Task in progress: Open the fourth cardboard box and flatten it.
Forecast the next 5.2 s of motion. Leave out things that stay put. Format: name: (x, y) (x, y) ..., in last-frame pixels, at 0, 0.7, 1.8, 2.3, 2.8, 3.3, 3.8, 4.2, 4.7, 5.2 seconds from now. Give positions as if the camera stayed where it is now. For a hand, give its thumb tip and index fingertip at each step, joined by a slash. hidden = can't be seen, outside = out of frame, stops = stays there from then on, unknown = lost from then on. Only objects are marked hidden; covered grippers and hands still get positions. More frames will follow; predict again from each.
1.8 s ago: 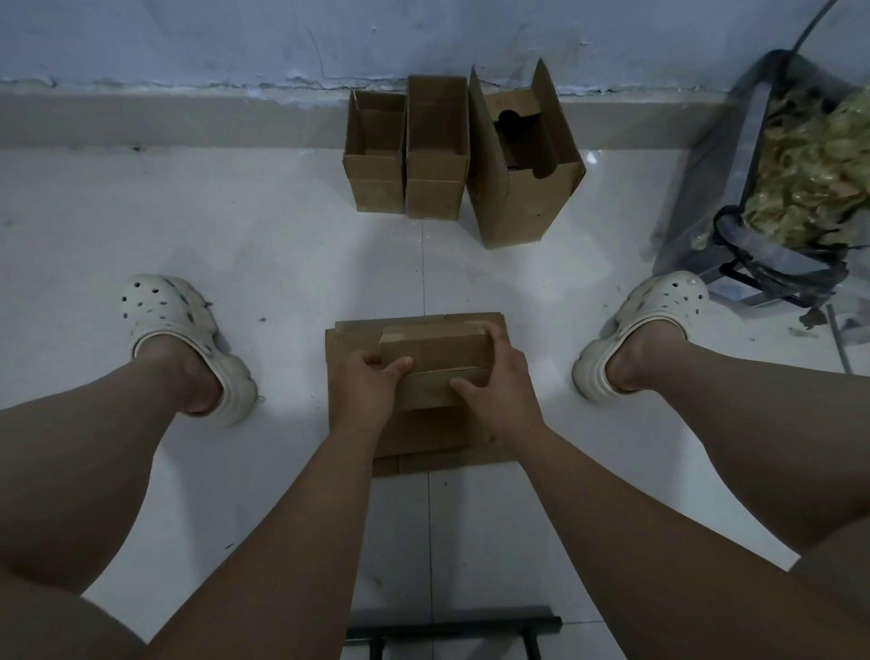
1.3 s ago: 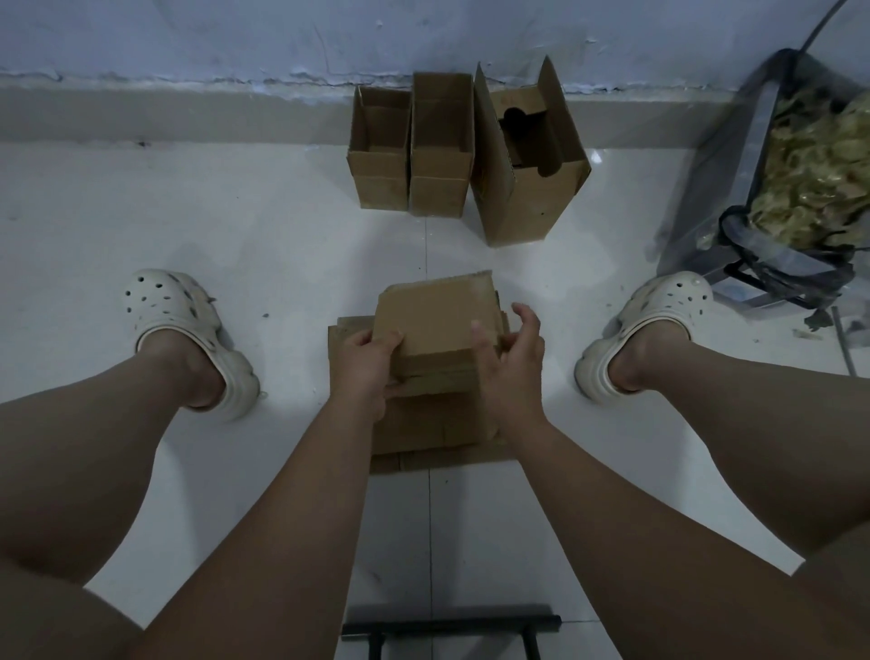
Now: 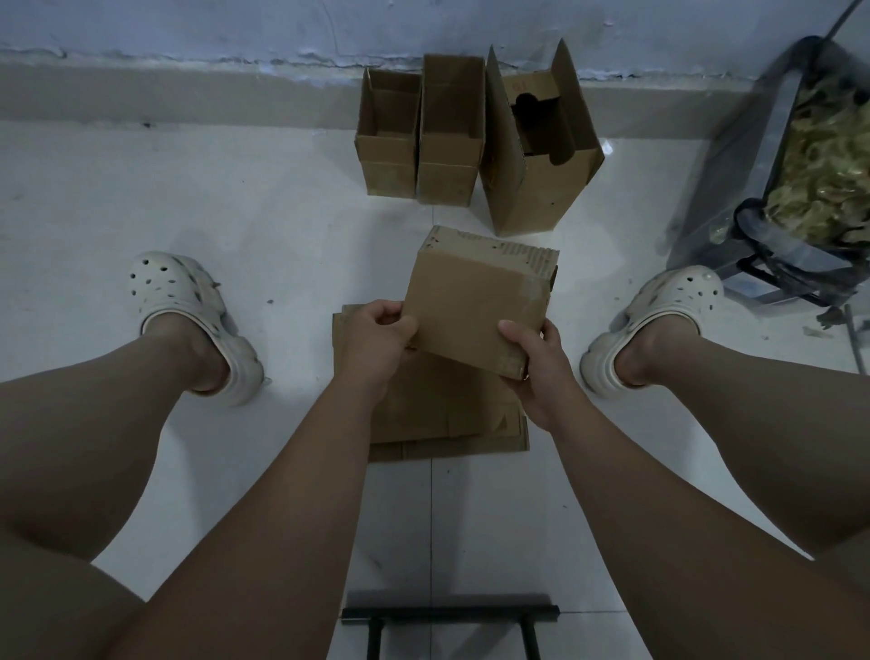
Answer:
small taped brown cardboard box: (480, 301) (495, 316) (495, 328) (499, 312) (499, 311) (491, 326) (483, 349) (483, 332) (481, 311) (490, 304)
left hand: (410, 316)/(414, 304) (458, 328)/(449, 276) (456, 344)/(449, 305) (457, 335)/(448, 298) (442, 292)/(449, 276) (431, 314)/(432, 321) (417, 349)/(425, 358) (423, 347)/(424, 344) (417, 329)/(418, 331) (415, 302)/(424, 313)
right hand: (497, 323)/(516, 313) (534, 292)/(518, 323) (528, 312)/(519, 334) (533, 306)/(521, 320) (536, 294)/(524, 314) (527, 317)/(519, 329) (518, 336)/(512, 347) (521, 318)/(514, 332) (521, 305)/(514, 313) (530, 294)/(524, 308)

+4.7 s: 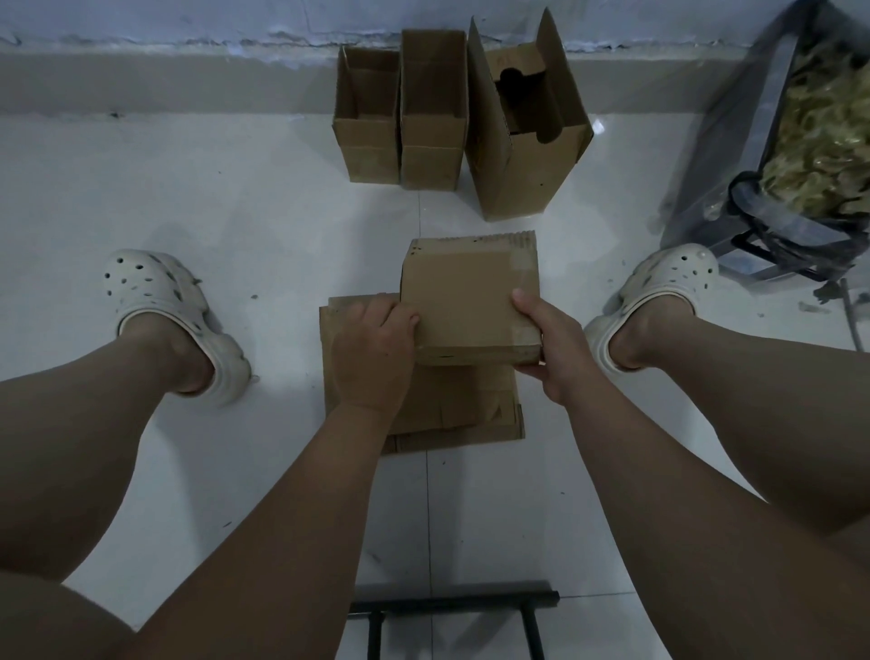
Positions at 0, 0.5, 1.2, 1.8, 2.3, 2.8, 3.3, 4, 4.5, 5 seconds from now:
small taped brown cardboard box: (470, 299) (478, 292) (469, 270) (469, 275) (465, 274) (487, 260) (499, 253) stops
left hand: (404, 320)/(405, 322) (400, 292)/(410, 303) (413, 295)/(407, 300) (407, 299)/(402, 323) (410, 306)/(410, 324) (414, 252)/(411, 237) (455, 232)/(443, 203) (516, 259)/(461, 227) (508, 255)/(463, 244) (426, 206)/(428, 216)
right hand: (512, 291)/(504, 299) (520, 279)/(515, 294) (501, 287)/(516, 271) (497, 290)/(510, 278) (493, 292)/(509, 272) (534, 263)/(514, 275) (552, 264)/(514, 272) (554, 277)/(492, 288) (555, 284)/(495, 296) (563, 282)/(500, 290)

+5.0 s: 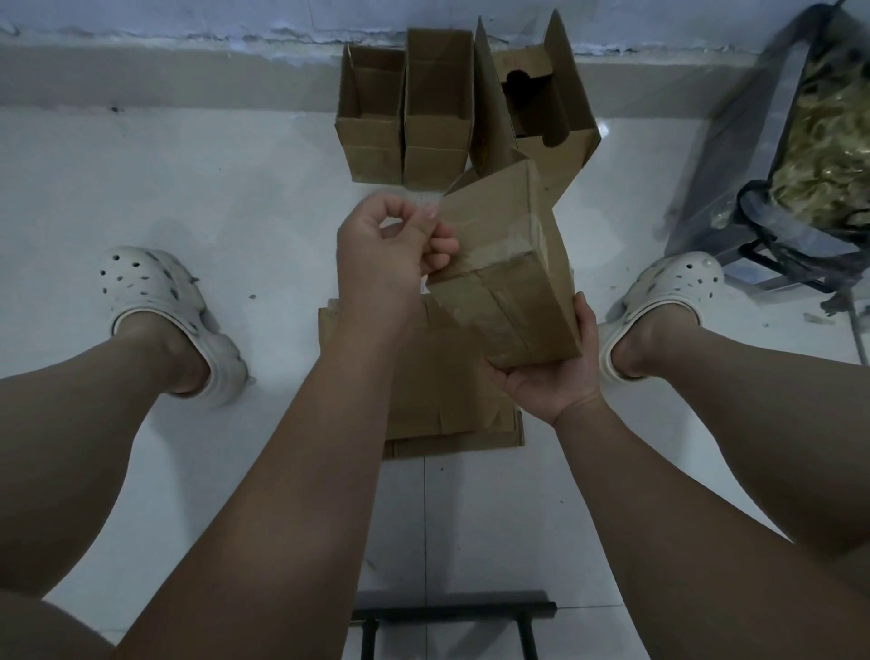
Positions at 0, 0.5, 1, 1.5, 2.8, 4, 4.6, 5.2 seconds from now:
small taped brown cardboard box: (507, 265) (524, 255) (528, 270) (533, 271) (518, 283) (499, 277) (496, 257) (496, 245)
left hand: (429, 211)/(430, 221) (422, 203)/(441, 202) (492, 229)/(478, 198) (499, 246)/(491, 235) (461, 244)/(470, 263) (441, 229)/(455, 232) (471, 216)/(442, 240) (435, 208)/(423, 241)
right hand: (567, 290)/(502, 297) (574, 287)/(509, 288) (557, 302)/(493, 303) (568, 305)/(502, 307) (573, 309)/(515, 307) (549, 296)/(492, 308) (554, 276)/(498, 285) (563, 261)/(528, 264)

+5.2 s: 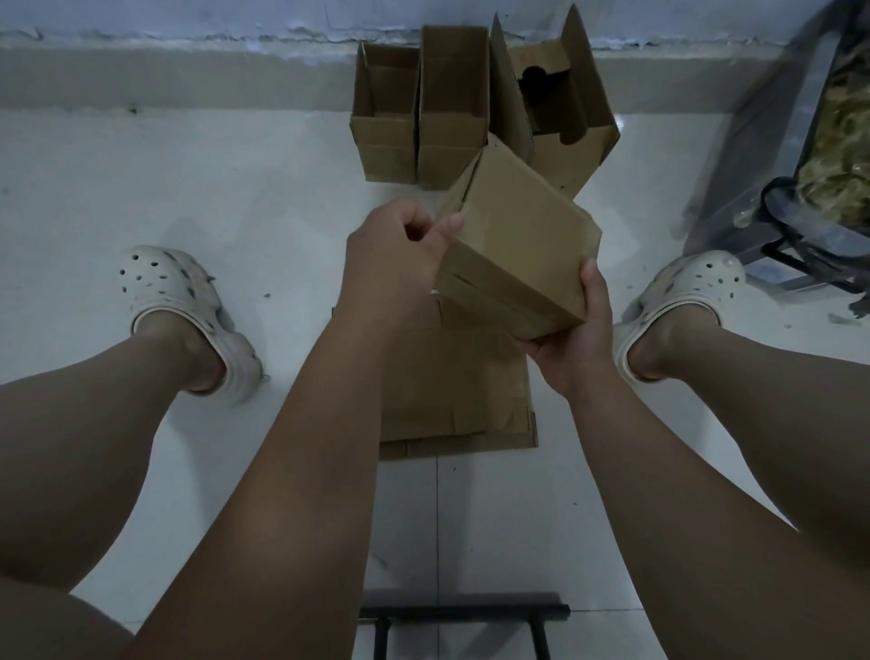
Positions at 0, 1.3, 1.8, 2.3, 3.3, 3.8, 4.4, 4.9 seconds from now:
small taped brown cardboard box: (514, 245) (503, 221) (495, 244) (479, 243) (482, 278) (486, 281) (502, 297) (481, 305)
left hand: (453, 208)/(441, 241) (405, 243)/(420, 256) (396, 250)/(379, 251) (360, 238)/(374, 247) (393, 246)/(402, 245) (404, 248)/(412, 247) (451, 276)/(455, 249) (430, 267)/(415, 242)
right hand: (582, 261)/(545, 263) (573, 233)/(550, 234) (555, 255)/(545, 251) (535, 261)/(528, 250) (538, 261)/(517, 284) (542, 257)/(528, 282) (542, 294)/(510, 327) (518, 302)/(479, 338)

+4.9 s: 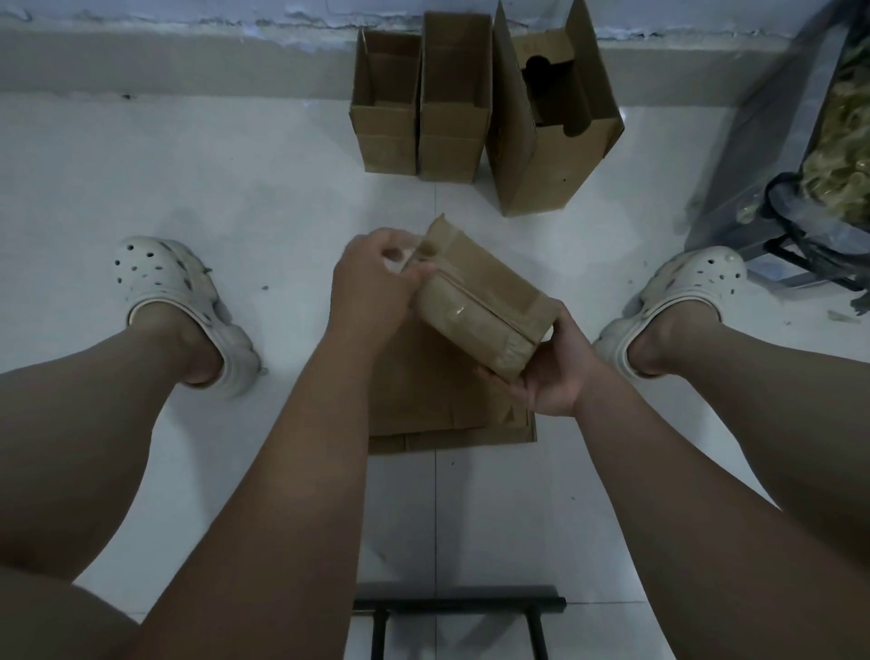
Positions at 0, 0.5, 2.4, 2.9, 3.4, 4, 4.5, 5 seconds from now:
small taped brown cardboard box: (481, 299) (465, 307) (624, 354) (553, 320) (498, 294) (452, 310) (446, 323) (450, 366)
left hand: (430, 260)/(414, 235) (413, 245)/(415, 244) (462, 273)/(482, 287) (418, 267)/(427, 273) (409, 236)/(431, 234) (372, 213)/(371, 267) (399, 298)/(379, 317) (412, 336)/(386, 357)
right hand: (518, 296)/(478, 333) (509, 302)/(516, 320) unknown

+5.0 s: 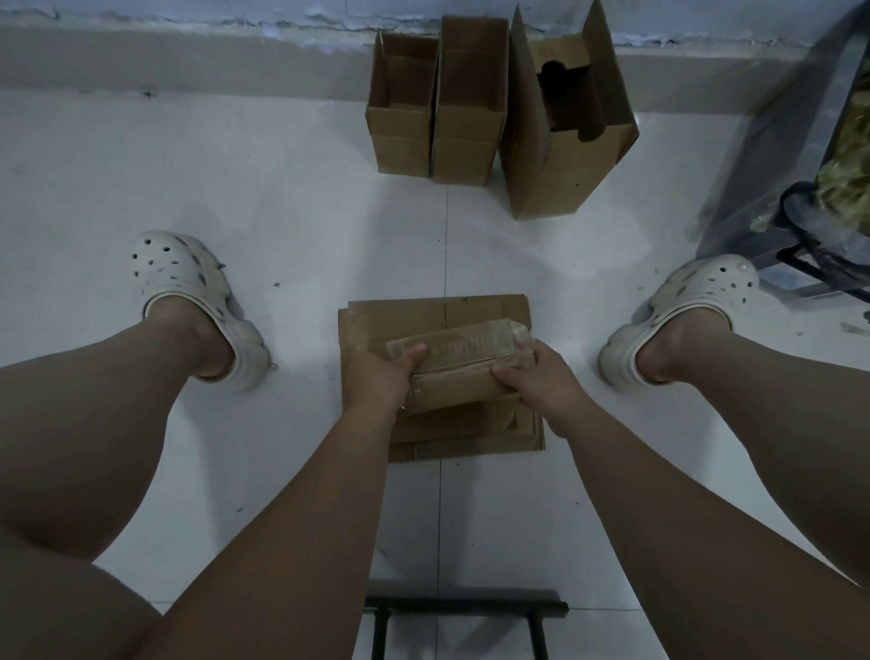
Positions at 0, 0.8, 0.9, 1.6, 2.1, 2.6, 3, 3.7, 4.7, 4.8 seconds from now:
left hand: (421, 335)/(395, 356) (416, 338)/(401, 360) (416, 338)/(399, 362) (417, 339)/(412, 355) (413, 339)/(407, 359) (482, 369)/(463, 319) (498, 386)/(492, 327) (492, 379)/(490, 330) (488, 347)/(474, 369) (485, 348)/(472, 368)
right hand: (490, 364)/(497, 345) (488, 367)/(494, 353) (488, 367)/(495, 354) (487, 365)/(496, 357) (487, 367)/(494, 343) (509, 321)/(503, 321) (508, 327)/(501, 328) (499, 332)/(492, 331) (498, 344)/(499, 357) (496, 344)/(501, 358)

